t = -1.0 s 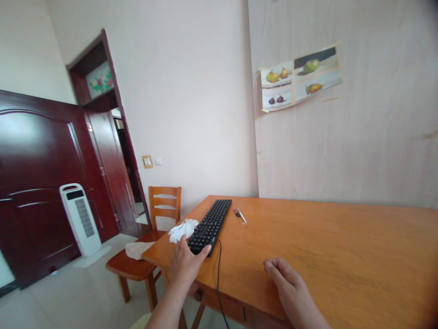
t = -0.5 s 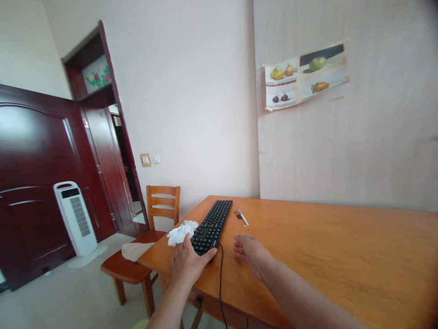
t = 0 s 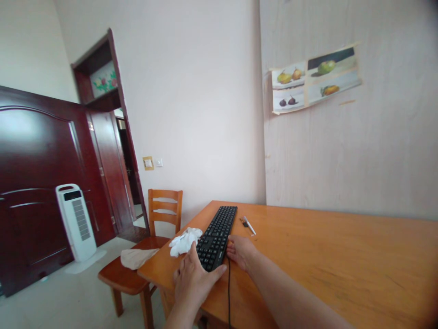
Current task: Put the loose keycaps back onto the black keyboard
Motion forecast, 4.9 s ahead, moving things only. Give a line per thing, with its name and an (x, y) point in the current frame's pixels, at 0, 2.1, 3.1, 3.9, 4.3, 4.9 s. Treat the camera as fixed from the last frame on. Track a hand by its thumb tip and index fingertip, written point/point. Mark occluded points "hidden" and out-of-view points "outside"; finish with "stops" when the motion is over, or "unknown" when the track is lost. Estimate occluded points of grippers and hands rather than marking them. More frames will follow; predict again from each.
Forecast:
black keyboard: (217, 236) (317, 216) (371, 283) (350, 278) (352, 279) (330, 257)
left hand: (219, 265)/(195, 244) outside/(334, 275) (267, 223)/(269, 234) (271, 230)/(269, 234) (271, 229)/(268, 232) (262, 227)/(263, 231)
right hand: (228, 237)/(228, 239) (334, 210)/(326, 218) (390, 255)/(415, 277) outside outside (434, 246)/(427, 258)

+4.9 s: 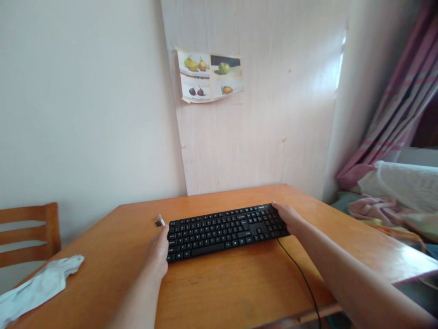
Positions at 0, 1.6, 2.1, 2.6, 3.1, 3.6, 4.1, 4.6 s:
black keyboard: (226, 231) (228, 225) (228, 225) (229, 224) (228, 214) (224, 218) (225, 226) (225, 225)
left hand: (171, 226)/(174, 230) (174, 230)/(175, 232) (176, 232)/(180, 231) (174, 235)/(177, 227) (175, 228)/(171, 217) (165, 222)/(169, 223) (172, 222)/(176, 227) (187, 231)/(183, 227)
right hand: (271, 203)/(269, 211) (275, 213)/(281, 215) (274, 214)/(277, 214) (277, 212)/(273, 212) (282, 202)/(277, 197) (279, 209)/(280, 204) (282, 220)/(283, 214) (280, 226)/(284, 232)

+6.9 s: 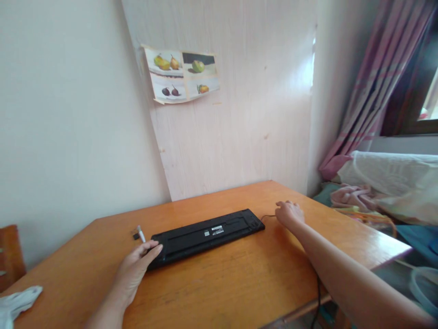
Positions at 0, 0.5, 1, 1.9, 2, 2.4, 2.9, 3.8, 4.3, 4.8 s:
left hand: (162, 246)/(160, 243) (155, 250)/(153, 241) (156, 252)/(155, 242) (192, 249)/(182, 229) (195, 253)/(187, 237) (201, 260)/(195, 235) (212, 270)/(205, 237) (193, 257)/(185, 239) (169, 251)/(160, 248) (168, 253)/(159, 242)
right hand: (278, 211)/(276, 210) (255, 218)/(260, 228) unknown

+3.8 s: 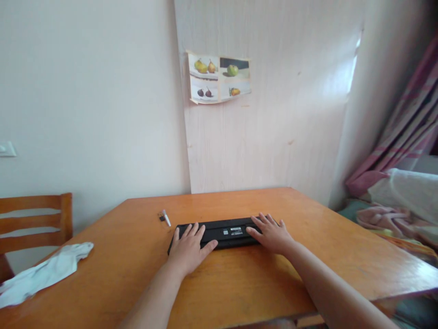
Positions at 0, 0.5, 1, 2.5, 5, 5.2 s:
black keyboard: (225, 233) (228, 233) (230, 233) (230, 216) (226, 222) (225, 223)
left hand: (214, 244)/(205, 227) (193, 234)/(183, 231) (191, 236)/(182, 225) (185, 218)/(181, 212) unknown
right hand: (250, 230)/(252, 218) (269, 227)/(273, 220) (267, 224)/(275, 235) (285, 205)/(286, 209) (284, 223)/(280, 221) (288, 242)/(278, 225)

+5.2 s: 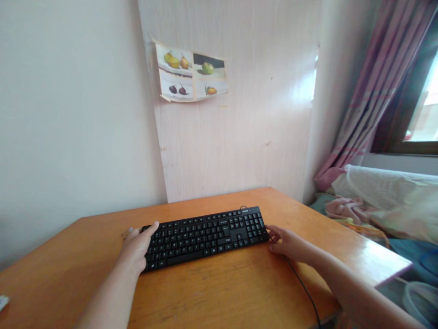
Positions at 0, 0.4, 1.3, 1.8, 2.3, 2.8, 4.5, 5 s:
black keyboard: (205, 238) (206, 237) (206, 245) (207, 245) (207, 244) (203, 246) (200, 247) (203, 243)
left hand: (161, 221)/(156, 230) (160, 223)/(160, 232) (160, 229)/(155, 243) (154, 228)/(156, 243) (152, 230)/(155, 245) (152, 228)/(155, 243) (152, 226)/(157, 237) (138, 228)/(155, 230)
right hand: (273, 247)/(262, 230) (273, 239)/(261, 233) (274, 242)/(267, 236) (273, 240)/(269, 238) (273, 236)/(272, 236) (243, 286)/(244, 295) (252, 224)/(254, 218) (253, 230)/(255, 224)

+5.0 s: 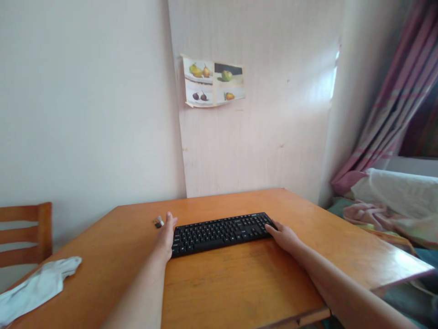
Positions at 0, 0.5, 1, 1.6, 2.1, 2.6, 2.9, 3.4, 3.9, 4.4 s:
small white stick tool: (161, 221) (161, 221) (161, 221) (161, 221) (161, 221) (162, 221) (160, 223) (155, 235) (153, 242) (153, 242)
white cloth: (38, 285) (38, 285) (38, 285) (38, 285) (38, 285) (38, 285) (38, 285) (38, 285) (38, 285) (59, 273)
left hand: (168, 215)/(179, 219) (159, 215)/(174, 216) (162, 215)/(176, 217) (162, 216)/(177, 219) (132, 226)/(145, 222) (167, 222)/(166, 221) (168, 232)/(170, 232) (160, 248)/(161, 246) (91, 255)/(83, 249) (81, 260)/(87, 249)

